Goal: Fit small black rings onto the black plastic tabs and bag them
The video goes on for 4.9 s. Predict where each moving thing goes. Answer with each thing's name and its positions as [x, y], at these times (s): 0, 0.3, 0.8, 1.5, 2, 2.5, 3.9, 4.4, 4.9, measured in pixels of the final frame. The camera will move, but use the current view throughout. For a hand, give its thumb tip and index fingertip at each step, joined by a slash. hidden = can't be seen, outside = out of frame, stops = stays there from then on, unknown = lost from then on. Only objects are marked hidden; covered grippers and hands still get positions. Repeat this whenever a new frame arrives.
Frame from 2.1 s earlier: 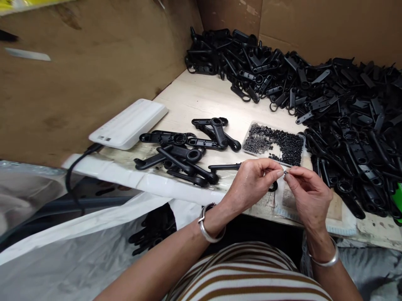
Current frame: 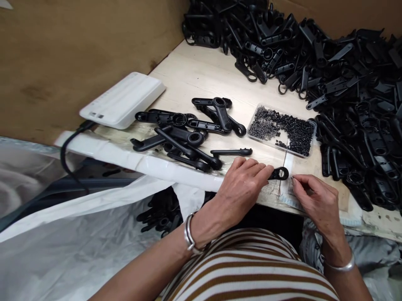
black plastic tab with ring end: [274, 174] [277, 172] [275, 172] [274, 171] [273, 173] [280, 172] [284, 170] [278, 167] [282, 167]
left hand: [268, 178]/[270, 174] [270, 177]/[274, 172] [266, 178]/[273, 174] [263, 178]/[274, 174] [266, 176]/[273, 169] [277, 177]/[281, 170] [275, 176]/[284, 174] [269, 176]/[283, 175] [261, 179]/[284, 173]
right hand: [296, 180]/[293, 182] [291, 179]/[288, 181] [284, 178]/[282, 186] [285, 175]/[285, 185] [284, 176]/[282, 182] [286, 173]/[292, 160] [293, 171]/[288, 162] [290, 168]/[287, 163] [289, 171]/[284, 165]

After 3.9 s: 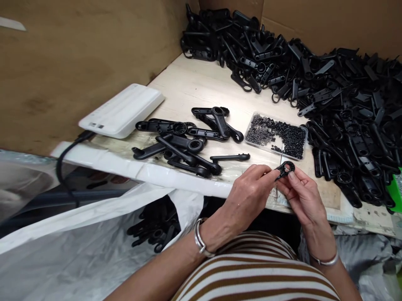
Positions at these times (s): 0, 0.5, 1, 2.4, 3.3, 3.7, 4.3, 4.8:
black plastic tab with ring end: [230, 157] [230, 157] [230, 157] [262, 168] [275, 174] [273, 172] [267, 169] [260, 173]
left hand: [272, 179]/[281, 176] [267, 179]/[279, 177] [259, 182]/[280, 175] [255, 167]/[256, 171] [268, 176]/[268, 184] [269, 180]/[272, 185] [259, 172]/[263, 180] [251, 158]/[252, 165]
right hand: [288, 172]/[284, 165] [285, 170]/[283, 166] [285, 173]/[281, 168] [289, 175]/[284, 164] [287, 176]/[283, 166] [284, 174]/[285, 164] [296, 174]/[291, 168] [284, 147]/[280, 150]

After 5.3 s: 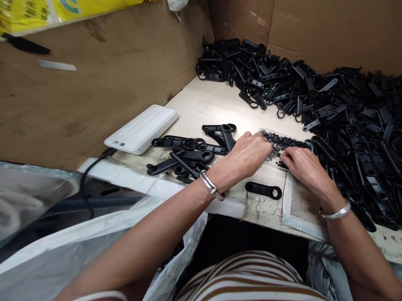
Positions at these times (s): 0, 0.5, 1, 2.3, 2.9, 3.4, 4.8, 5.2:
tiny black insert with spring: hidden hidden hidden [283, 166] [278, 161] [287, 163] [288, 177] [287, 177]
left hand: [258, 150]/[261, 159] [265, 151]/[265, 159] [266, 156]/[266, 162] [279, 168]/[280, 166] [275, 163]/[275, 160] [278, 167]/[276, 161] [283, 179]/[289, 171] [284, 180]/[286, 171]
right hand: [285, 157]/[284, 163] [281, 160]/[280, 166] [286, 162]/[285, 168] [286, 166]/[287, 165] [280, 164]/[280, 161] [285, 163]/[286, 159] [291, 181]/[289, 181] [290, 181]/[285, 180]

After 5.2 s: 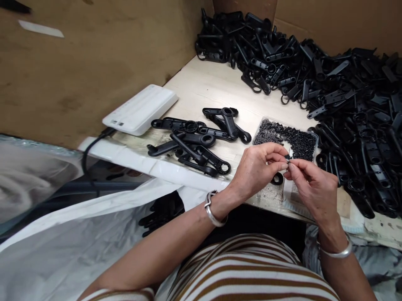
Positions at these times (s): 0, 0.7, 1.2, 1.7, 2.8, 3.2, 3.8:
tiny black insert with spring: [288, 162] [287, 175] [286, 179] [285, 180] [284, 181] [284, 181] hidden
left hand: [286, 165]/[288, 156] [260, 178]/[265, 178] [257, 180]/[267, 180] [259, 181]/[267, 180] [270, 175]/[277, 178] [262, 185]/[268, 178] [261, 185]/[267, 182]
right hand: [291, 166]/[286, 165] [290, 177]/[287, 177] [288, 182]/[286, 184] [288, 182]/[286, 184] [287, 184]/[283, 189] [287, 184]/[284, 188] [279, 183]/[277, 189]

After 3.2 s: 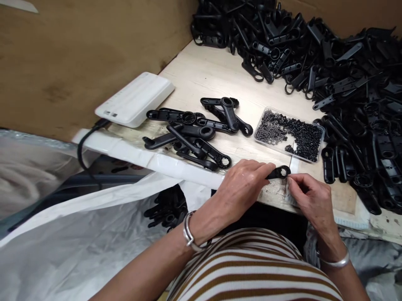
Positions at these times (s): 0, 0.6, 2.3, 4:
left hand: [265, 180]/[271, 173] [264, 180]/[270, 176] [273, 174]/[278, 170] [256, 142]/[262, 147]
right hand: [291, 179]/[288, 183] [282, 178]/[280, 185] [280, 167]/[287, 156] [338, 164]/[331, 148]

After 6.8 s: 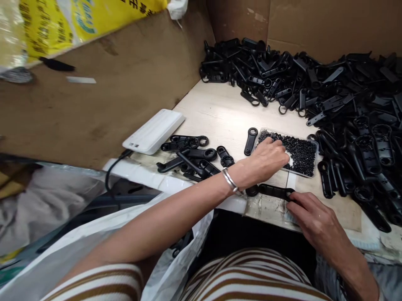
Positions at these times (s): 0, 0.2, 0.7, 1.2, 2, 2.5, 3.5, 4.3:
left hand: [274, 158]/[277, 165] [279, 157]/[280, 164] [298, 196]/[295, 197] [303, 204]/[296, 194] [299, 206]/[295, 200] [294, 206]/[296, 199] [272, 197]/[273, 198] [270, 195]/[272, 199]
right hand: [300, 210]/[288, 211] [299, 209]/[287, 207] [303, 200]/[301, 196] [304, 204]/[298, 202] [303, 210]/[295, 200] [301, 204]/[293, 204] [297, 200]/[292, 203] [293, 204]/[294, 210]

